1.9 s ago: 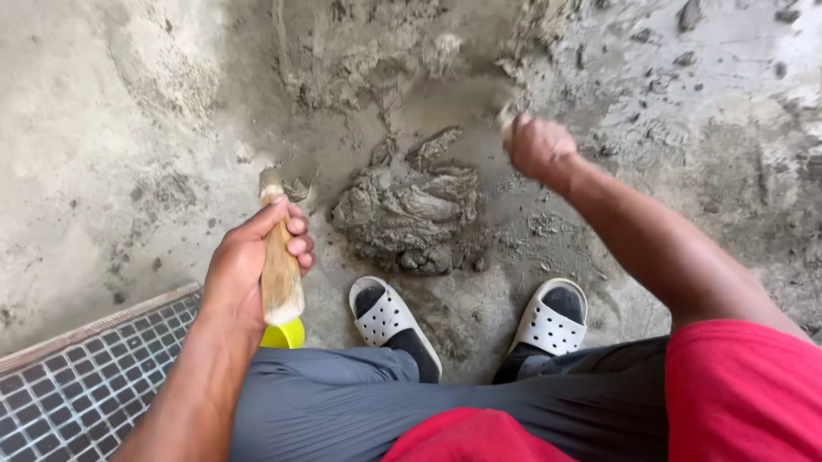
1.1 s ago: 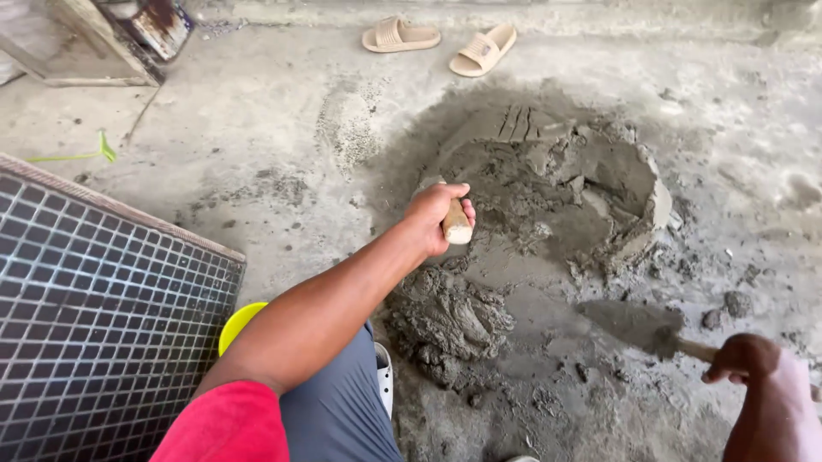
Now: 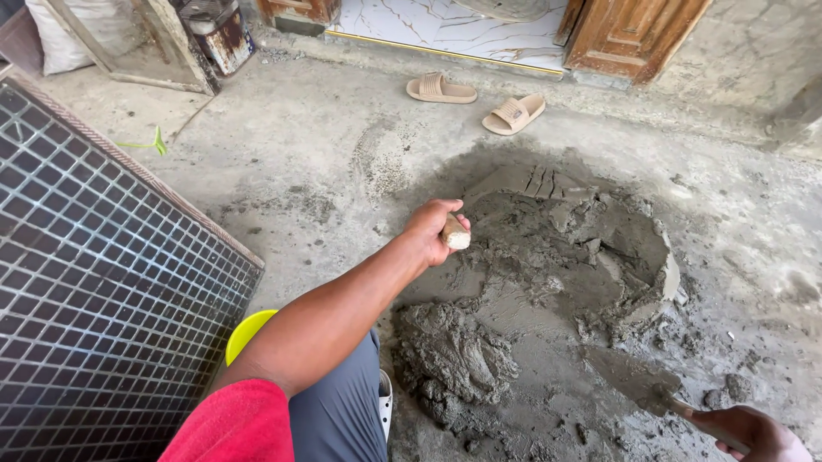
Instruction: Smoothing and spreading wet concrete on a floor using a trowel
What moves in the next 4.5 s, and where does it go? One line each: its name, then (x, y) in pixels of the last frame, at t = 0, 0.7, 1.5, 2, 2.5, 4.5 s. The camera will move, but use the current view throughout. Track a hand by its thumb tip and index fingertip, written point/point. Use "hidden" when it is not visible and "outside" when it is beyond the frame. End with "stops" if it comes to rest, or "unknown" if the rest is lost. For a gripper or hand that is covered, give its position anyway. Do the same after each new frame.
small trowel with light wooden handle: (451, 227) (454, 229) (462, 230) (463, 228) (461, 225) (486, 275)
large pointed trowel with dark handle: (663, 395) (652, 385) (661, 388) (658, 385) (656, 380) (710, 459)
left hand: (457, 205)/(450, 203) (464, 205)/(457, 204) (471, 205)/(459, 204) (473, 204)/(469, 204) (471, 201)/(467, 200) (490, 248)/(493, 249)
right hand: (682, 404)/(709, 446) (668, 393)/(703, 438) (675, 396)/(711, 443) (681, 392)/(707, 435) (693, 397)/(700, 405) outside

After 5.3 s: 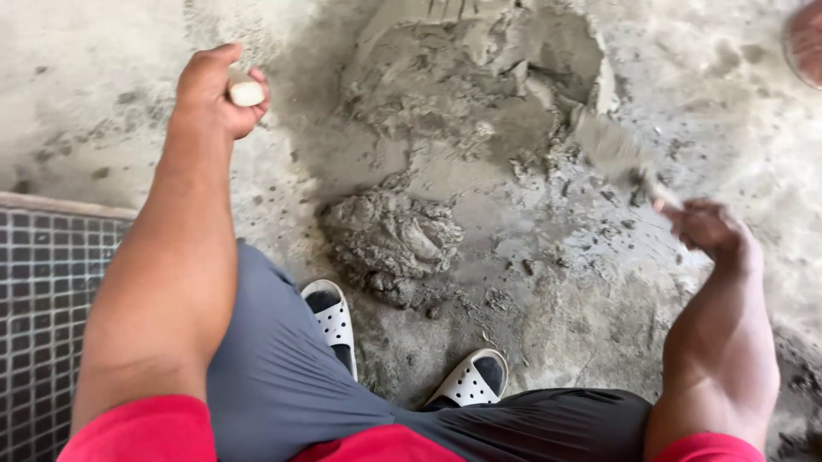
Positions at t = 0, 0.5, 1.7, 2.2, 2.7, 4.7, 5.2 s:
small trowel with light wooden handle: (243, 87) (234, 66) (215, 42) (228, 39) (253, 35) (240, 32) (266, 194)
large pointed trowel with dark handle: (640, 177) (642, 114) hidden hidden (644, 134) hidden (549, 243)
left hand: (229, 52)/(228, 55) (224, 33)/(224, 28) (211, 0)/(219, 18) outside/(237, 11) outside/(262, 11) (257, 52)/(252, 56) (260, 227)/(255, 230)
right hand: (655, 203)/(667, 228) (650, 163)/(646, 168) unknown

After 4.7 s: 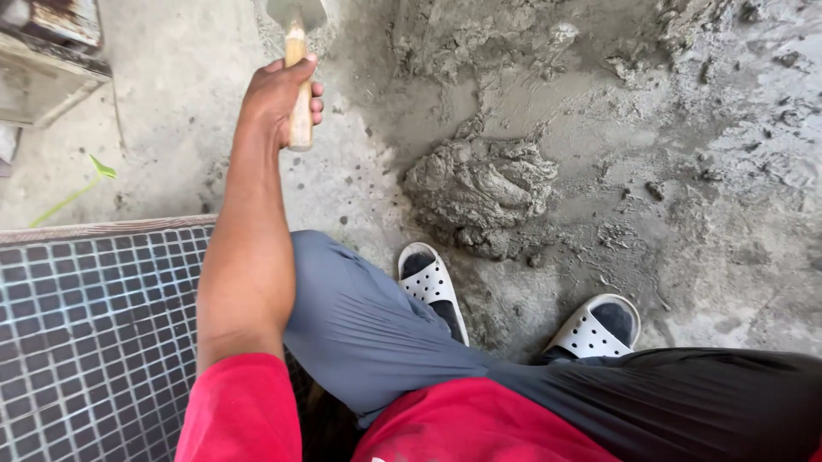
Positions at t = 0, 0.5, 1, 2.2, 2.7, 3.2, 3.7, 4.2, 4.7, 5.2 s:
small trowel with light wooden handle: (295, 49) (356, 184) (429, 215) (428, 203) (478, 191) (429, 190) (450, 184) (461, 198) (434, 202) (481, 207)
large pointed trowel with dark handle: hidden (688, 166) (595, 222) (597, 206) (563, 192) (592, 184) (585, 202) (577, 184) (632, 192) (553, 207)
small lump of wet concrete: (480, 193) (480, 193) (480, 193) (492, 179) (515, 156) (497, 198) (514, 179) (495, 177) (508, 195) (513, 176)
left hand: (311, 60)/(311, 66) (356, 214)/(354, 218) (433, 239)/(428, 245) (430, 230)/(421, 229) (464, 222)/(455, 218) (416, 220)/(408, 215) (456, 214)/(445, 212) (439, 227)/(435, 220) (430, 230)/(420, 231) (481, 230)/(477, 231)

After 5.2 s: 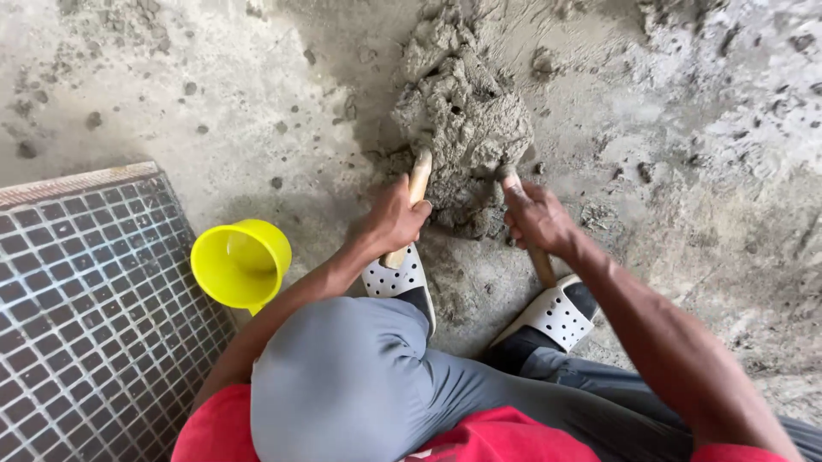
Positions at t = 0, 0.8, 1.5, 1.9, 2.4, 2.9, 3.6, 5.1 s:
small trowel with light wooden handle: (421, 173) (377, 177) (383, 138) (418, 159) (393, 155) (202, 23) (315, 158) outside
large pointed trowel with dark handle: (509, 177) (554, 138) (593, 162) (507, 178) (489, 169) outside (580, 140) outside
small lump of wet concrete: (462, 128) (457, 158) (472, 150) (466, 145) (454, 130) (403, 185) stops
left hand: (423, 206)/(415, 203) (332, 192)/(332, 181) (359, 180)/(354, 168) (412, 199)/(404, 190) (391, 205)/(384, 201) (211, 60)/(197, 37) (313, 198)/(298, 190) (198, 55)/(164, 14)
right hand: (506, 186)/(502, 210) (583, 180)/(591, 152) (596, 178)/(591, 207) (513, 180)/(506, 202) (494, 174)/(488, 200) (271, 18)/(276, 12) (580, 172)/(589, 196) (320, 3)/outside

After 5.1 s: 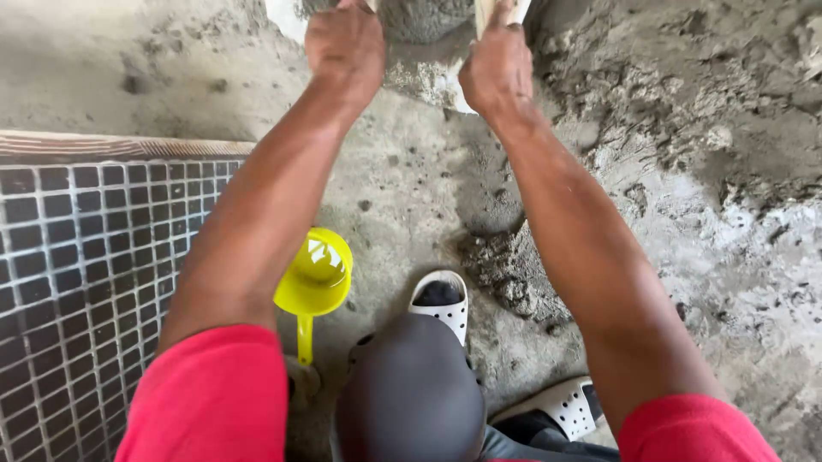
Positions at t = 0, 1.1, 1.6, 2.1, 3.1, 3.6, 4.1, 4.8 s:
small trowel with light wooden handle: (369, 5) (439, 204) (459, 185) (487, 198) (473, 53) (572, 74) (564, 63) (516, 163)
large pointed trowel with dark handle: (498, 13) (540, 298) (645, 322) (526, 237) outside outside (758, 226) outside
small lump of wet concrete: (514, 272) (509, 253) (559, 182) (544, 173) outside hidden hidden hidden
large heap of concrete mix: (687, 90) (687, 90) (687, 90) (687, 90) (687, 90) (687, 90) (724, 76) (727, 97)
left hand: (347, 57)/(333, 10) (422, 242)/(408, 224) (447, 226)/(434, 210) (464, 239)/(460, 220) (452, 108)/(432, 90) (541, 122)/(518, 109) (548, 111)/(517, 96) (516, 202)/(479, 198)
right hand: (487, 55)/(515, 0) (556, 310)/(577, 319) (652, 369)/(661, 366) (510, 242)/(505, 256) outside outside (813, 275)/(812, 260) outside

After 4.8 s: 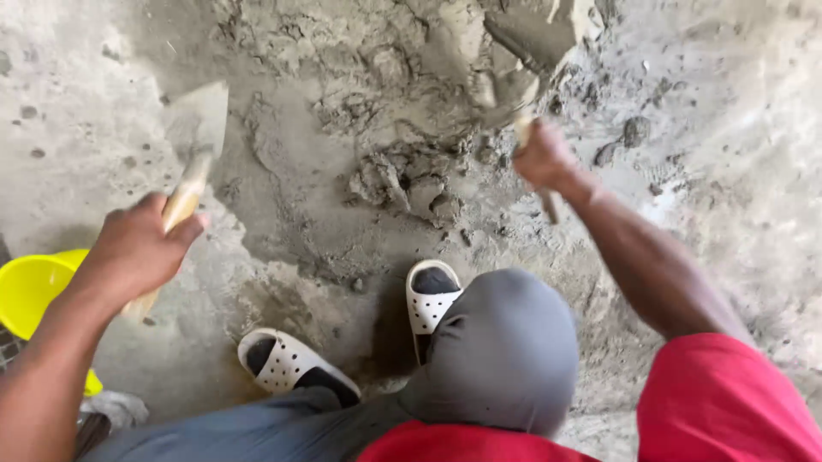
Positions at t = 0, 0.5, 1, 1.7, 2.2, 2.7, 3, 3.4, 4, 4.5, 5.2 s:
small trowel with light wooden handle: (189, 184) (147, 184) (153, 183) (128, 205) (169, 195) (163, 212) (164, 215) (173, 201) (163, 205) (181, 209) (182, 256)
large pointed trowel with dark handle: (521, 109) (710, 18) (531, 104) (669, 97) (537, 142) (514, 169) (409, 152) (611, 115) (466, 126) (462, 25) hidden
large heap of concrete mix: (430, 83) (432, 89) (437, 91) (440, 81) (457, 105) (460, 90) (382, 93) (390, 92) (358, 97) (350, 97) (257, 150)
left hand: (195, 219)/(170, 225) (165, 217)/(141, 225) (165, 213)/(139, 219) (139, 245)/(116, 262) (179, 228)/(163, 244) (169, 249)/(150, 261) (176, 235)/(160, 251) (179, 234)/(159, 247) (175, 231)/(157, 243) (188, 235)/(171, 239) (206, 278)/(209, 282)
right hand: (536, 152)/(540, 151) (739, 57)/(731, 33) (537, 140)/(536, 121) (670, 136)/(685, 148) (558, 172)/(562, 167) (509, 212)/(513, 214) (442, 180)/(443, 163) (606, 154)/(607, 154) (497, 163)/(498, 145) (493, 50)/(498, 24) unknown

